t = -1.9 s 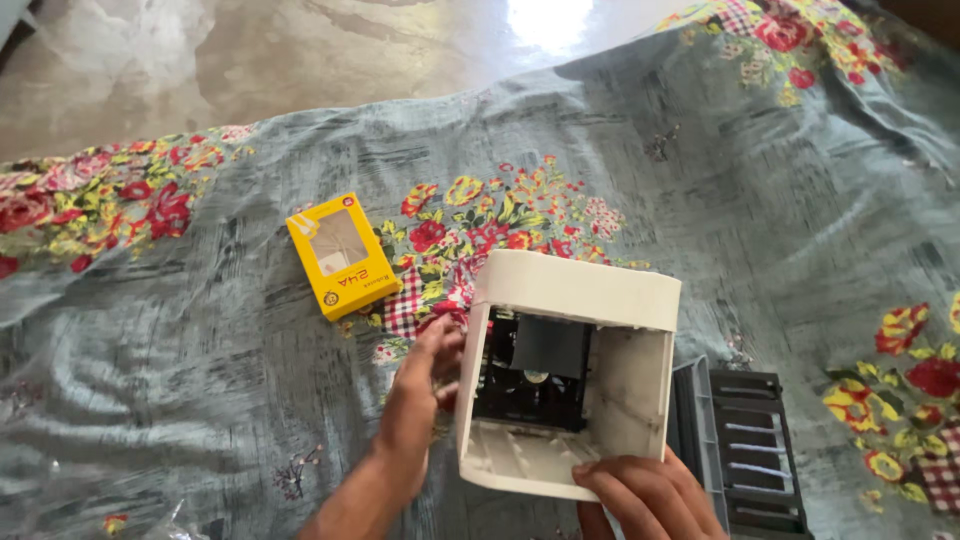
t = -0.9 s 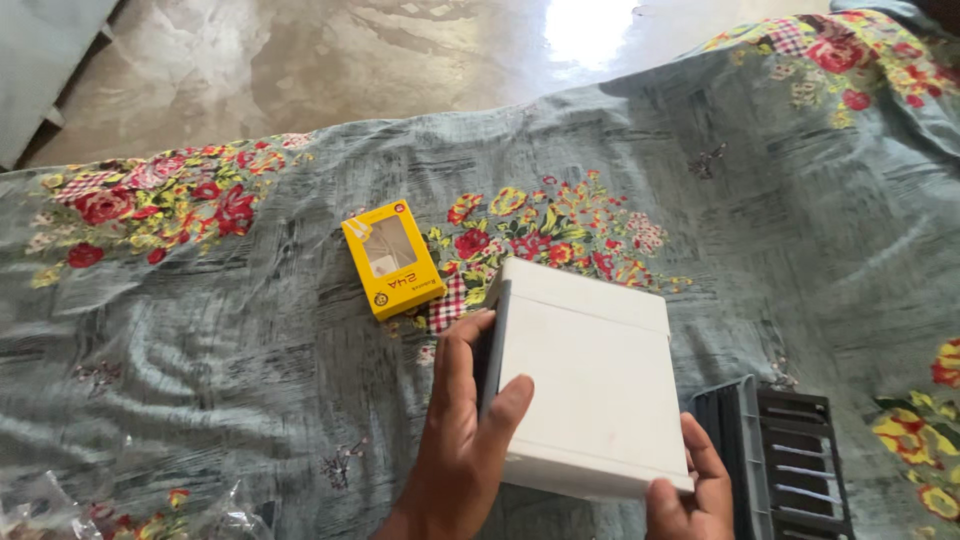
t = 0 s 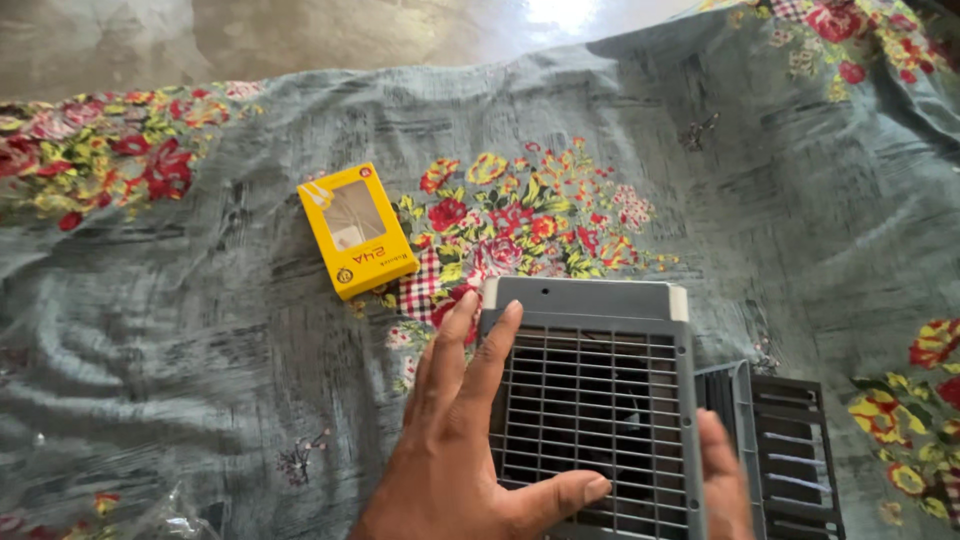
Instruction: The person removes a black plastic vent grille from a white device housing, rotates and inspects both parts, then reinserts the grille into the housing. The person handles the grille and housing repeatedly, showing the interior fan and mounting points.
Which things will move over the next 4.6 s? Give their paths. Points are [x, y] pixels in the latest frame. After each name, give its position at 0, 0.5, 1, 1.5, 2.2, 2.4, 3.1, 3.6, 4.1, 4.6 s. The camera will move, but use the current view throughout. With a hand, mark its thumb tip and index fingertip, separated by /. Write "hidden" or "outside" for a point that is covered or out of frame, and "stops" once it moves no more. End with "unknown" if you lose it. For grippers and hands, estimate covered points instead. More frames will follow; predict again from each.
white mini air cooler housing: [590, 408] [596, 400] [605, 388] [611, 394] [658, 432] [633, 441] [545, 402] [629, 450] [570, 435] [582, 409]
left hand: [593, 484]/[510, 311] [538, 440]/[546, 321] [533, 446]/[558, 337] [526, 443]/[557, 330] [447, 416]/[487, 327] [444, 407]/[505, 380] [399, 352]/[455, 354] [478, 381]/[561, 419] [407, 445]/[468, 463] [400, 350]/[508, 348]
right hand: [691, 481]/[679, 424] [632, 480]/[694, 409] [623, 486]/[658, 433] [676, 460]/[698, 437] outside/[597, 527] outside/[553, 529] outside/[671, 500] outside outside [558, 510]/[580, 487]

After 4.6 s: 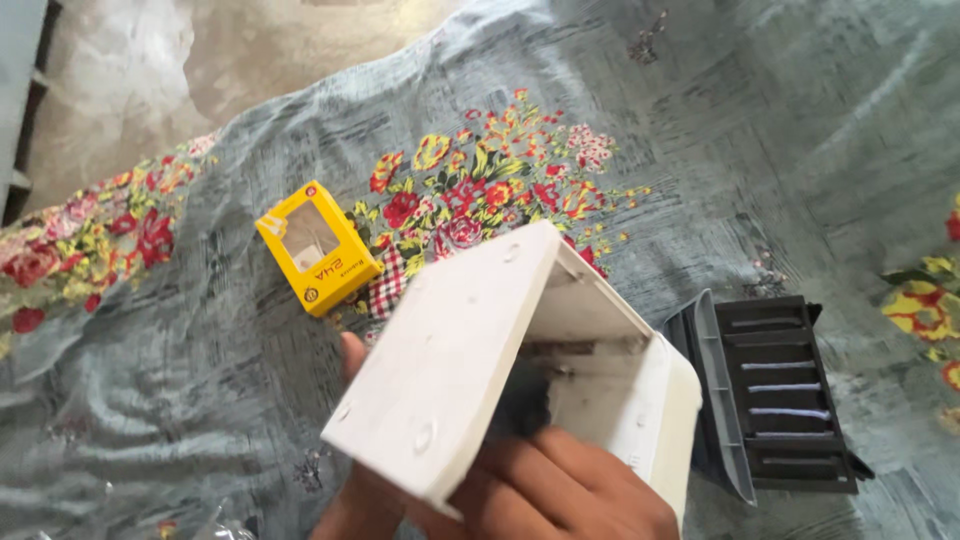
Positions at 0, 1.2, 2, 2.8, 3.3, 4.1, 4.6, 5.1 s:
white mini air cooler housing: [513, 382] [569, 327] [594, 297] [601, 320] [586, 309] [538, 339] [508, 335] outside
left hand: [328, 359]/[441, 331] [588, 403]/[552, 370] [616, 396]/[558, 356] [569, 403]/[539, 378] [520, 395]/[508, 371] [446, 453]/[442, 405] [440, 467]/[415, 408] outside
right hand: [473, 497]/[484, 472] [603, 462]/[580, 413] [664, 393]/[623, 338] [607, 448]/[623, 327] [578, 435]/[599, 335] [564, 480]/[576, 386] [543, 484]/[544, 393] outside

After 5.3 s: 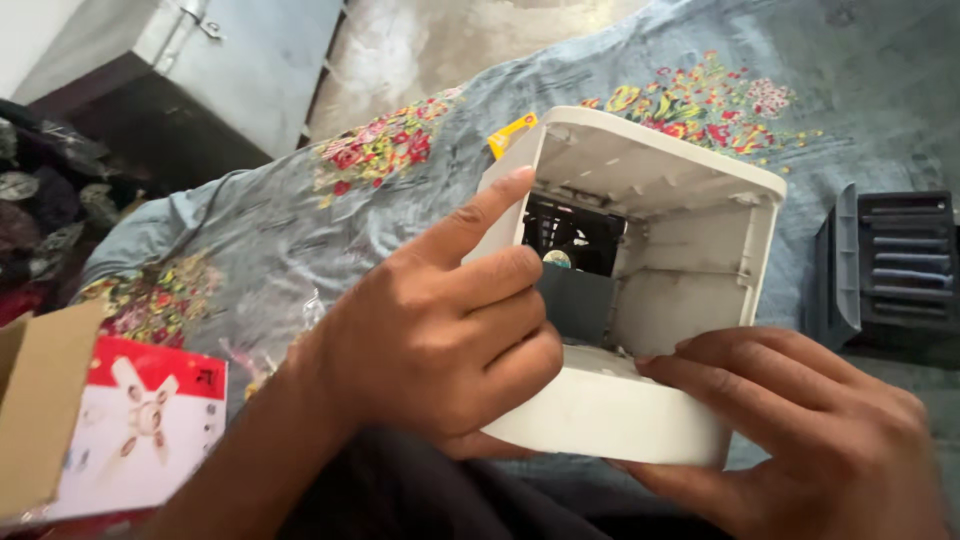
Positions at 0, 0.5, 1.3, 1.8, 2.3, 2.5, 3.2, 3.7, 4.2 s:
white mini air cooler housing: [630, 288] [591, 416] [719, 394] [752, 401] [743, 410] [748, 415] [741, 421] [739, 421] [730, 396]
left hand: [527, 384]/[496, 347] [471, 533]/[473, 491] outside/[623, 442] [719, 531]/[664, 434] [705, 522]/[660, 436] [699, 518]/[658, 437] [714, 515]/[651, 439] [709, 510]/[651, 435] [697, 502]/[644, 426]
right hand: [639, 448]/[658, 362] outside/[627, 478] [743, 539]/[799, 446] [780, 526]/[836, 441] [779, 517]/[831, 433] [781, 511]/[833, 431] [778, 500]/[824, 428] [777, 498]/[822, 427] [769, 499]/[840, 408]

